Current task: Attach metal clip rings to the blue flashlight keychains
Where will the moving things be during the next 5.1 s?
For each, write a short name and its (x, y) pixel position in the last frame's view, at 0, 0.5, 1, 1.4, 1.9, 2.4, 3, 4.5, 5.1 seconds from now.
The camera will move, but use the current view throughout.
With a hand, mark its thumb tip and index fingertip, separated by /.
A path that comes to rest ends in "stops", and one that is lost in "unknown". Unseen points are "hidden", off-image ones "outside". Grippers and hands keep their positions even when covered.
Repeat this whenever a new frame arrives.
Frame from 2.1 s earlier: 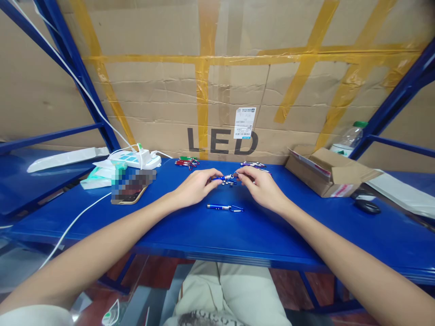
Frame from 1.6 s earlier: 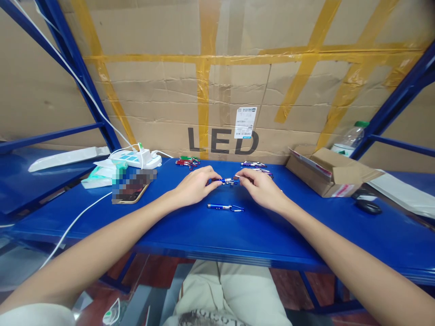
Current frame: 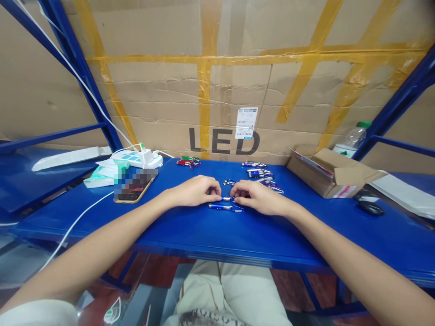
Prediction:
blue flashlight keychain: hidden (215, 184) (216, 182) (216, 175) (222, 183) (222, 184) (217, 179) (222, 184) (222, 184)
left hand: (224, 198)/(220, 198) (217, 186)/(218, 182) (214, 184)/(214, 182) (216, 179)/(214, 177) (224, 188)/(221, 185) (226, 190)/(222, 186) (220, 183)/(217, 181) (226, 189)/(223, 186) (225, 189)/(222, 186)
right hand: (236, 199)/(231, 200) (236, 190)/(223, 183) (235, 189)/(222, 183) (233, 190)/(229, 191) (237, 196)/(230, 192) (237, 194)/(231, 191) (237, 185)/(225, 179) (241, 193)/(232, 186) (238, 193)/(231, 187)

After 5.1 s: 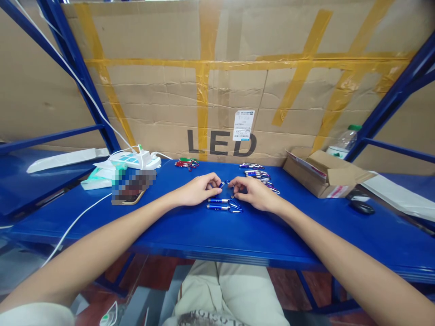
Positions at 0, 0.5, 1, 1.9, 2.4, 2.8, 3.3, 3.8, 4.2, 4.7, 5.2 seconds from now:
left hand: (222, 190)/(220, 187) (223, 191)/(220, 187) (225, 196)/(224, 190) (229, 198)/(227, 192) (231, 198)/(229, 196) (231, 198)/(229, 194) (230, 193)/(229, 188) (228, 190)/(228, 186) stops
right hand: (235, 194)/(228, 188) (235, 198)/(227, 192) (235, 197)/(225, 188) (233, 190)/(225, 172) (232, 190)/(225, 171) (232, 189)/(225, 171) (236, 180)/(232, 167) (238, 193)/(230, 181) (235, 185)/(230, 173) (232, 186)/(226, 173) (232, 186)/(225, 173)

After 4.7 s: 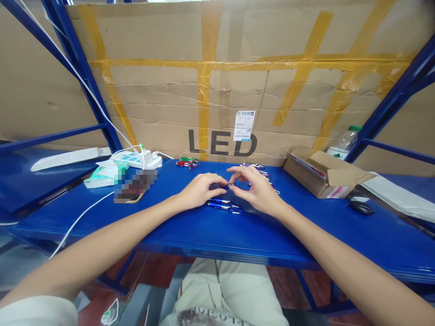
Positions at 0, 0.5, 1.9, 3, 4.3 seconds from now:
right hand: (232, 186)/(226, 173) (232, 186)/(225, 173) (240, 192)/(231, 184) (230, 188)/(226, 176) (235, 181)/(227, 177)

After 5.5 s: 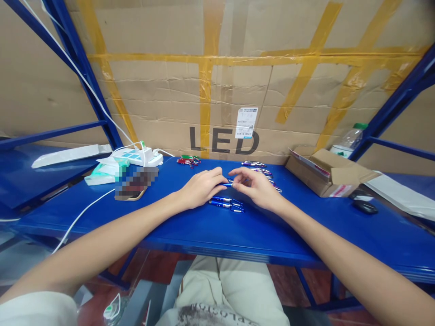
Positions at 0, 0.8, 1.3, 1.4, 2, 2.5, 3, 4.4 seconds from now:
right hand: (233, 184)/(229, 177) (233, 184)/(230, 179) (232, 181)/(229, 179) (232, 182)/(230, 179) (235, 180)/(230, 176) (231, 184)/(231, 177) (235, 181)/(229, 179) (234, 179)/(231, 188)

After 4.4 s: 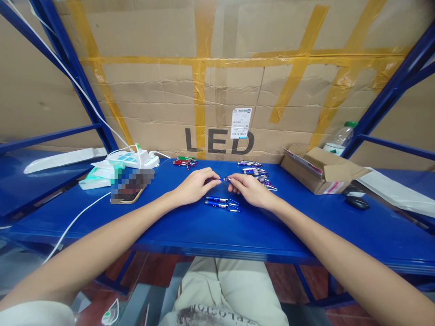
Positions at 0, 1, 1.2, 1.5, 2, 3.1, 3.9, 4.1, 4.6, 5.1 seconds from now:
blue flashlight keychain: (217, 179) (223, 183) (223, 182) (223, 182) (224, 181) (221, 178) (220, 183) (221, 187) (221, 193) (217, 194)
left hand: (222, 181)/(221, 182) (225, 184)/(226, 184) (224, 184)/(225, 183) (224, 183)/(225, 184) (224, 183)/(225, 184) (221, 177)/(220, 181) (219, 182)/(220, 183) (219, 186)/(221, 185) (219, 191)/(219, 193) (223, 210)/(223, 192)
right hand: (230, 179)/(227, 188) (225, 187)/(226, 185) (227, 184)/(227, 182) (228, 183)/(228, 180) (230, 182)/(228, 180) (230, 182)/(226, 181) (233, 185)/(232, 186) (234, 190)/(235, 191) (234, 194)/(228, 194) (236, 190)/(228, 192)

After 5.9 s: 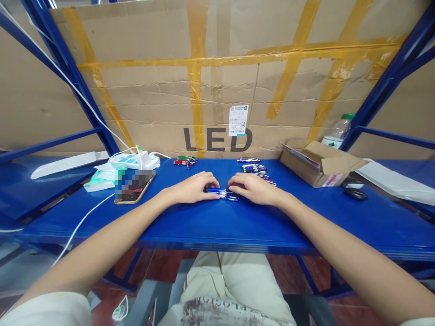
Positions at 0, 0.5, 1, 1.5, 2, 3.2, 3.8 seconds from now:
left hand: (221, 197)/(219, 190) (222, 198)/(221, 189) (216, 184)/(218, 187) (214, 183)/(217, 187) (209, 182)/(214, 186) (215, 187)/(212, 189) (216, 188)/(212, 189)

